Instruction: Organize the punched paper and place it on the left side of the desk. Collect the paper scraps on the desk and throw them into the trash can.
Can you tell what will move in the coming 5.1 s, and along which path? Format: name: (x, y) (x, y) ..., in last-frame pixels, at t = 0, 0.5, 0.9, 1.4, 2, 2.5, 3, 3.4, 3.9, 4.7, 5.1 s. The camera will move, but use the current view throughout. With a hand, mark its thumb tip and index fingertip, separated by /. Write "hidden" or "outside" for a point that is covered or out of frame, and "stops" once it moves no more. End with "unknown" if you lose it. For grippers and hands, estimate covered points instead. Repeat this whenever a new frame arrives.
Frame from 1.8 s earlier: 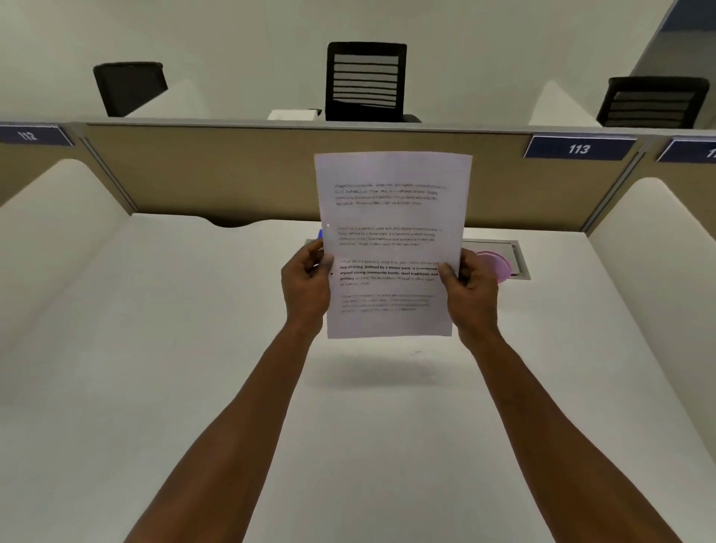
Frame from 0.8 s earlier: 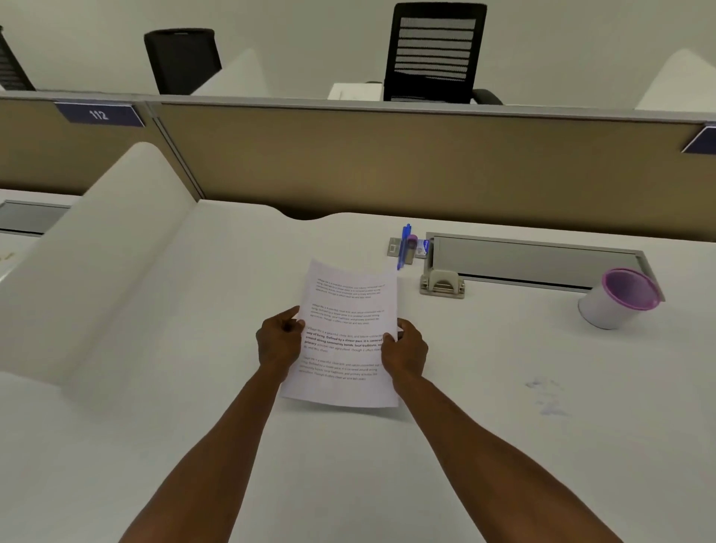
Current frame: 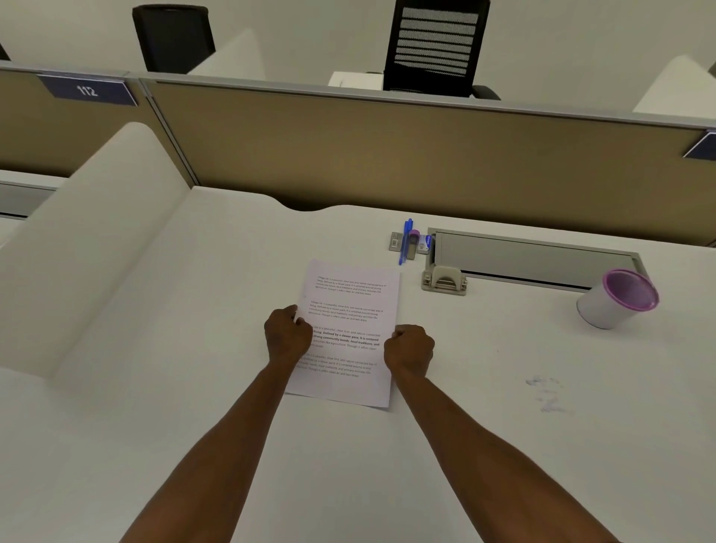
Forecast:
left hand: (299, 324)/(310, 321) (304, 323)/(292, 311) (304, 326)/(292, 313) (305, 327)/(293, 314) (304, 327)/(290, 313) (335, 323)/(313, 296) (485, 352)/(465, 298) (542, 380)/(522, 328) (538, 386)/(520, 346) (555, 420)/(542, 380) (558, 416)/(547, 378)
right hand: (395, 342)/(388, 340) (397, 335)/(394, 336) (398, 341)/(392, 343) (396, 339)/(394, 338) (398, 342)/(391, 342) (409, 337)/(425, 321) (510, 360)/(560, 315) (588, 380)/(628, 339) (593, 394)/(575, 375) (589, 394)/(573, 377) (567, 407)/(556, 392)

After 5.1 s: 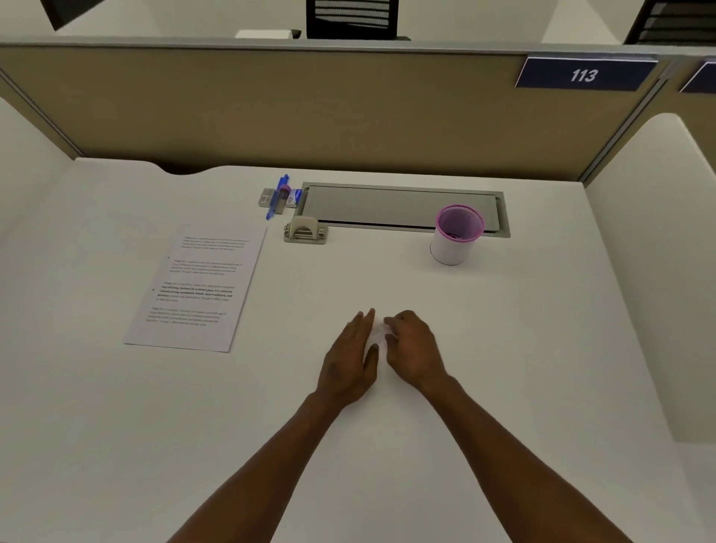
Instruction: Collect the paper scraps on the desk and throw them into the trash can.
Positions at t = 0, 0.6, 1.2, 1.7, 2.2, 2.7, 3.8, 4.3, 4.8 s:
pile of small paper scraps: (379, 335) (376, 331) (375, 337) (376, 335) (426, 259) (461, 223) (453, 237) stops
left hand: (373, 344)/(368, 311) (365, 333)/(357, 310) (370, 336)/(373, 338) (367, 334)/(374, 336) (414, 256)/(418, 259) (458, 211)/(463, 209) (362, 265)/(362, 257) (365, 335)/(363, 307) (331, 305)/(324, 281)
right hand: (388, 336)/(385, 324) (388, 323)/(381, 311) (381, 338)/(376, 335) (385, 336)/(379, 336) (428, 258)/(428, 260) (468, 214)/(465, 211) (421, 277)/(421, 279) (379, 328)/(377, 301) (362, 336)/(351, 312)

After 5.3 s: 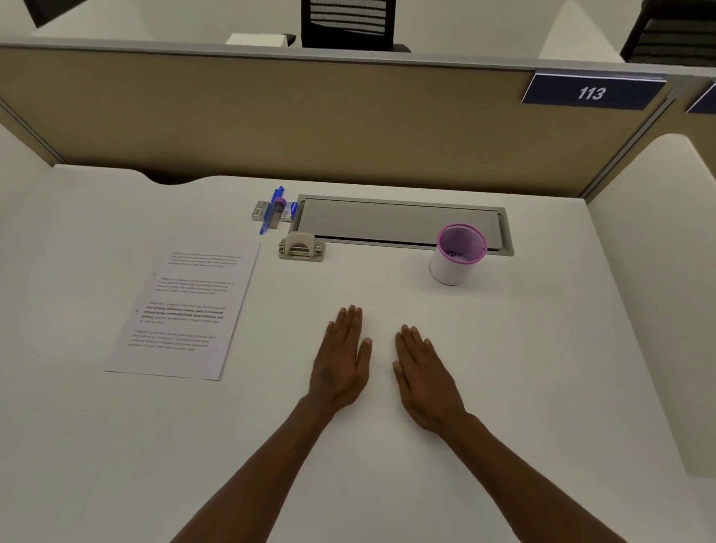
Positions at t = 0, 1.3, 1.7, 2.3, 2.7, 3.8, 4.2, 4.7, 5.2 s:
tiny pinch of paper scraps: hidden hidden hidden hidden (376, 368) (385, 357) (389, 352) (462, 244) hidden
left hand: (365, 341)/(355, 308) (339, 366)/(326, 332) (335, 387)/(321, 349) stops
right hand: (399, 362)/(401, 332) (354, 369)/(370, 329) (384, 394)/(373, 362) (382, 374)/(395, 340) (375, 381)/(415, 325) (396, 390)/(391, 395) (396, 357)/(392, 350) (473, 225)/(473, 217) (459, 239)/(458, 233)

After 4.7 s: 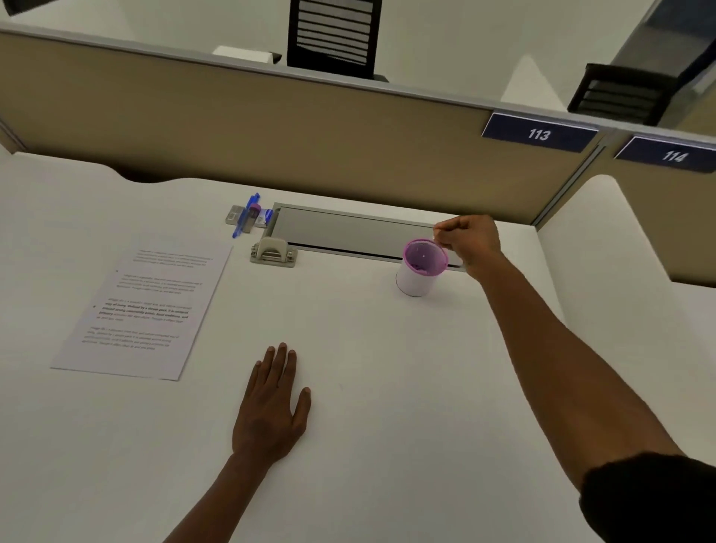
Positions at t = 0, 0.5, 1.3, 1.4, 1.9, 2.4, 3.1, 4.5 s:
right hand: (435, 240)/(435, 233) (423, 252)/(422, 247) (335, 410)/(339, 376) (341, 383)/(349, 352) (350, 413)/(377, 375) (351, 395)/(350, 372) (324, 384)/(327, 384) (427, 256)/(423, 250)

